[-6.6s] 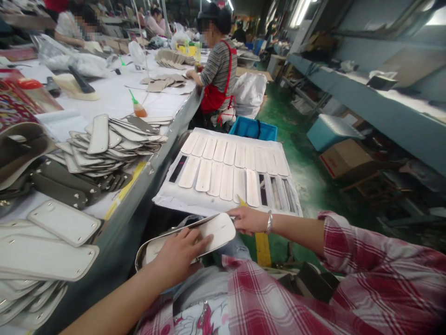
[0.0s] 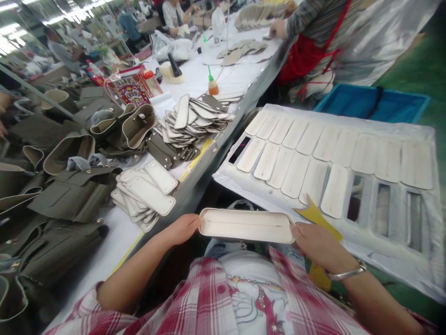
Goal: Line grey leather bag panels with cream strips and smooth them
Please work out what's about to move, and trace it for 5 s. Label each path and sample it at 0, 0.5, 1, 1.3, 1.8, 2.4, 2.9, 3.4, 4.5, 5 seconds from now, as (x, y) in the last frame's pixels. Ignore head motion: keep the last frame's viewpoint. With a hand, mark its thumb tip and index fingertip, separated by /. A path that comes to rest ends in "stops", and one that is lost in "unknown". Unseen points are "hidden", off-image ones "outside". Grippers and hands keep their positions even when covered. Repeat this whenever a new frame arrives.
grey leather bag piece with cream strip: (246, 226) (246, 226) (245, 225) (245, 226) (249, 226) (236, 228) (235, 228) (244, 225) (244, 231) (246, 234)
left hand: (202, 217)/(198, 230) (205, 220)/(197, 230) (200, 215)/(196, 228) (206, 218)/(198, 225) (234, 229)/(230, 228) (277, 262)/(281, 235) (277, 260)/(282, 232) (240, 229)/(238, 205) (261, 217)/(270, 218) unknown

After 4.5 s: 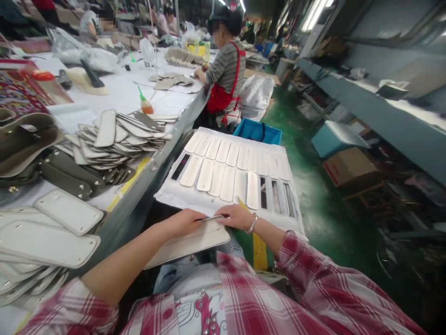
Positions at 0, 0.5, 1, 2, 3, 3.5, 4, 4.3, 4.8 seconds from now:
grey leather bag piece with cream strip: (188, 242) (191, 245) (187, 241) (176, 247) (179, 243) (182, 242) (182, 241) (180, 239) (181, 235)
right hand: (218, 220)/(215, 219) (219, 222)/(216, 225) (213, 222)/(213, 225) (157, 234)/(153, 237) (224, 248)/(222, 246) (224, 242)/(224, 240) (216, 237)/(215, 255) (207, 237)/(206, 259) (194, 238)/(191, 260)

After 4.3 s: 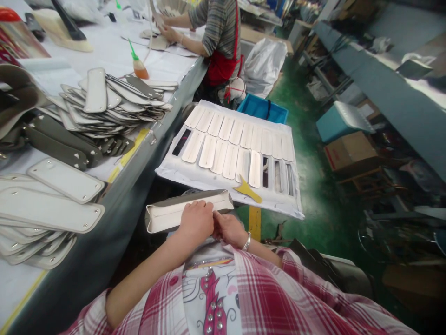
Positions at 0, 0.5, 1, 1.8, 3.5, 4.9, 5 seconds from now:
grey leather bag piece with cream strip: (187, 210) (188, 206) (185, 205) (174, 204) (190, 210) (196, 202) (196, 201)
yellow plastic scraper: (247, 190) (247, 190) (247, 190) (247, 190) (246, 187) (238, 197) (237, 198)
left hand: (211, 213)/(210, 213) (195, 215)/(193, 217) (172, 220)/(170, 223) (145, 219)/(144, 223) (226, 218)/(223, 193) (219, 177)/(233, 199) (213, 174)/(228, 194)
right hand: (214, 209)/(213, 228) (201, 210)/(198, 229) (186, 210)/(184, 228) (157, 213)/(157, 234) (248, 192)/(249, 190) (225, 180)/(231, 191) (226, 183)/(231, 191)

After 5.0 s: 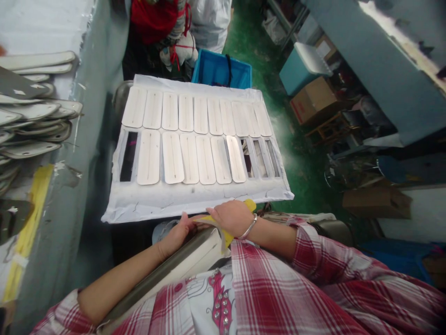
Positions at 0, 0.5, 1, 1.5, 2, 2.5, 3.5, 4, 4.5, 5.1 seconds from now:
grey leather bag piece with cream strip: (174, 270) (172, 272) (174, 275) (174, 281) (172, 283) (174, 282) (172, 279) (176, 276) (178, 285) (188, 287)
yellow plastic scraper: (227, 225) (222, 226) (228, 223) (226, 225) (228, 230) (228, 226) (225, 216) (229, 214) (237, 223) (243, 234)
left hand: (185, 211)/(215, 224) (191, 226)/(215, 232) (196, 224)/(199, 240) (197, 232)/(200, 244) (199, 232)/(199, 244) (201, 232)/(197, 248) (200, 234)/(206, 244) (207, 237)/(214, 243) (215, 239)/(221, 231) (222, 237)/(223, 232)
right hand: (207, 216)/(217, 217) (201, 214)/(215, 218) (199, 220)/(210, 220) (198, 225)/(210, 224) (203, 225)/(213, 227) (200, 226)/(211, 227) (194, 228)/(206, 226) (198, 229)/(210, 227) (205, 229)/(219, 228) (212, 231)/(225, 233)

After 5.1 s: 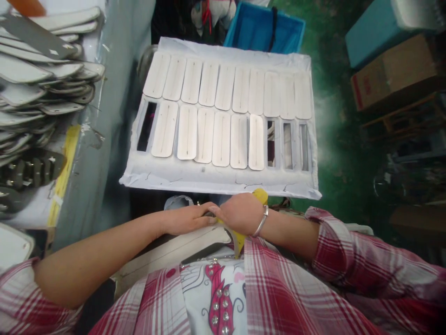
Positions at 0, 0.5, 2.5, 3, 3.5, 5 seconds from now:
grey leather bag piece with cream strip: (176, 256) (166, 263) (155, 265) (151, 257) (147, 268) (154, 259)
yellow plastic scraper: (240, 221) (245, 212) (231, 240) (224, 239) (225, 242) (226, 204)
left hand: (218, 220)/(222, 216) (203, 220)/(211, 211) (206, 237)/(218, 213) (221, 255)/(217, 214) (222, 257)/(212, 211) (201, 263)/(189, 229)
right hand: (210, 212)/(226, 217) (223, 207)/(231, 203) (225, 243)/(227, 235) (221, 240)/(220, 231) (218, 236)/(224, 235) (231, 187)/(213, 198)

